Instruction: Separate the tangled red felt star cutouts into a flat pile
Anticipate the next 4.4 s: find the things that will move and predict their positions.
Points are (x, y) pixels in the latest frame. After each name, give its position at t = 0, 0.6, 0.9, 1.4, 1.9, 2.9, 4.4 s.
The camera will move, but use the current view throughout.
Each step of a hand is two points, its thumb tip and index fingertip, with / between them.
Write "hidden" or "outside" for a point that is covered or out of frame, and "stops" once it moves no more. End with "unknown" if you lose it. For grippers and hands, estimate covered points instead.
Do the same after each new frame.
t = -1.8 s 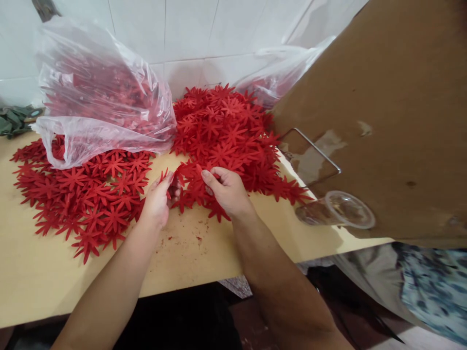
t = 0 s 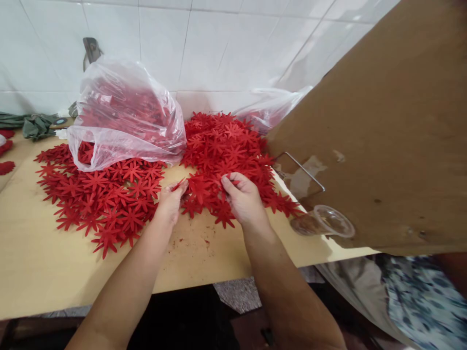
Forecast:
stack of red felt stars: (185, 187) (198, 188) (195, 190) (199, 190) (180, 185) (187, 195) (189, 187)
left hand: (190, 180)/(187, 180) (197, 184)/(199, 187) (203, 190)/(202, 189) (201, 187)/(203, 185) (188, 180)/(183, 180) (190, 190)/(191, 182) (189, 184)/(189, 181)
right hand: (220, 178)/(223, 182) (204, 184)/(204, 185) (211, 175)/(217, 188) (209, 184)/(214, 187) (217, 179)/(224, 188) (249, 153)/(261, 144) (216, 177)/(220, 185)

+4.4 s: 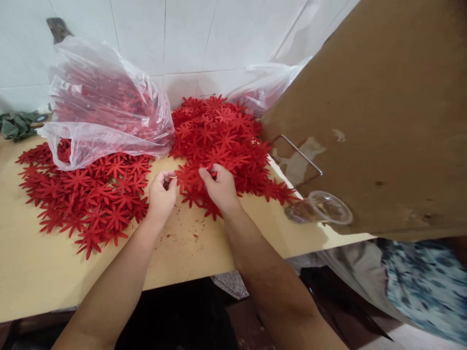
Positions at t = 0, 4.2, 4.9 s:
stack of red felt stars: hidden (210, 218) (175, 198)
left hand: (174, 179)/(174, 175) (177, 196)/(202, 184) (151, 191)/(174, 167)
right hand: (202, 169)/(206, 177) (214, 206)/(198, 187) (182, 222)/(157, 224)

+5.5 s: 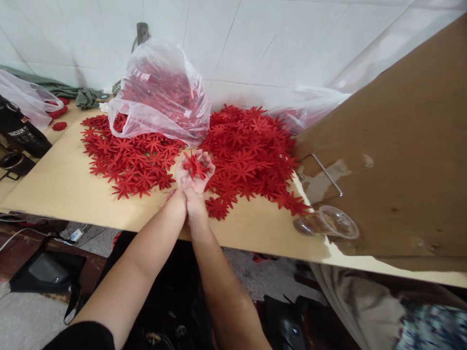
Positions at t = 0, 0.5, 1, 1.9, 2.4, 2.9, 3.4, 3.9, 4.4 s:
stack of red felt stars: (194, 166) (205, 178) (214, 174) (210, 171) (209, 171) (210, 174) (212, 168) (215, 176) (214, 174)
left hand: (185, 157)/(203, 150) (193, 155)/(213, 160) (219, 176)/(218, 177) (210, 174)/(209, 174) (207, 175)/(208, 172) (212, 173)/(211, 171) (211, 169)/(210, 171) (217, 173)/(214, 173) (219, 175)/(215, 171)
right hand: (182, 178)/(184, 173) (200, 181)/(204, 176) (223, 175)/(218, 181) (215, 165)/(216, 169) (217, 163)/(218, 166) (276, 150)/(288, 145) (217, 169)/(217, 170) (240, 158)/(235, 168) (244, 157)/(244, 164)

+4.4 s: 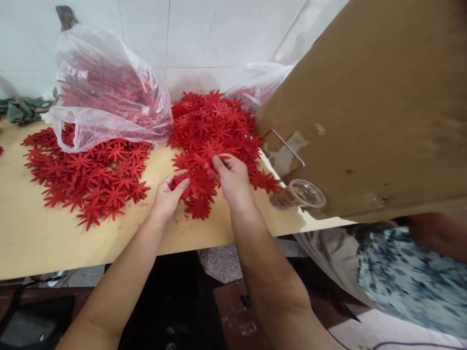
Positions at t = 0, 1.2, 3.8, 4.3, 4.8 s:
stack of red felt stars: (186, 179) (182, 183) hidden (135, 185) (138, 190)
left hand: (191, 180)/(187, 174) (180, 177)/(178, 180) unknown
right hand: (212, 155)/(214, 161) (232, 143)/(236, 141) (154, 338)/(143, 332) unknown

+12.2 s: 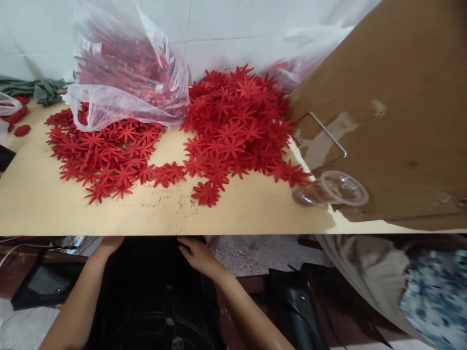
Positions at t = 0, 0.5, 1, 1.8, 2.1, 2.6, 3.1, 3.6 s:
stack of red felt stars: (206, 193) (204, 193) (198, 159) (168, 155) (162, 156) (164, 157) (191, 146) (192, 145)
left hand: (130, 227)/(134, 222) (151, 221)/(161, 224) (197, 141)/(202, 139) (157, 138)/(179, 127) (153, 135)/(182, 128) (152, 141)/(180, 133) (199, 143)/(204, 139) (198, 146)/(201, 144)
right hand: (181, 246)/(175, 240) (203, 196)/(205, 185) (202, 162)/(199, 156) (159, 155)/(171, 134) (155, 155)/(166, 135) (155, 162)/(170, 139) (200, 135)/(198, 134) (310, 176)/(330, 180)

